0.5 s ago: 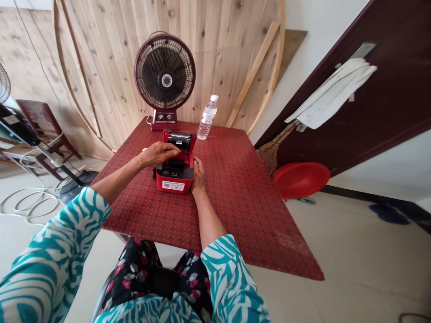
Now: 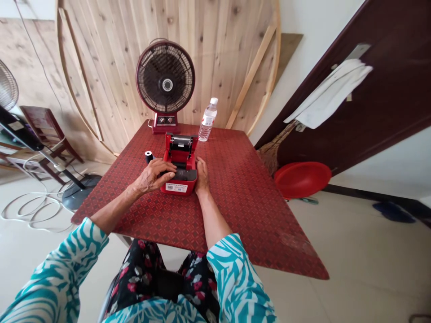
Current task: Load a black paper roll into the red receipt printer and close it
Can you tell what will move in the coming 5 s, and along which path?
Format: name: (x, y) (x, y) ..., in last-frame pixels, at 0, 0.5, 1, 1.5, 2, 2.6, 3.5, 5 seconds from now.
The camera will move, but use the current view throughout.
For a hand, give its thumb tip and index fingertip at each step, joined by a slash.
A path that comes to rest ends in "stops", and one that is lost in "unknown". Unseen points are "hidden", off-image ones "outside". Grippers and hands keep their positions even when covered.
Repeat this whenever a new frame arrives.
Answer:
left hand: (174, 175)/(176, 173) (172, 176)/(174, 172) (176, 191)/(172, 162) (174, 189)/(170, 162) (163, 167)/(163, 158) (164, 170)/(167, 161) (162, 158)/(166, 157) unknown
right hand: (200, 161)/(196, 157) (203, 146)/(194, 146) (203, 162)/(193, 160) (201, 164)/(193, 161) (200, 162)/(192, 159) stops

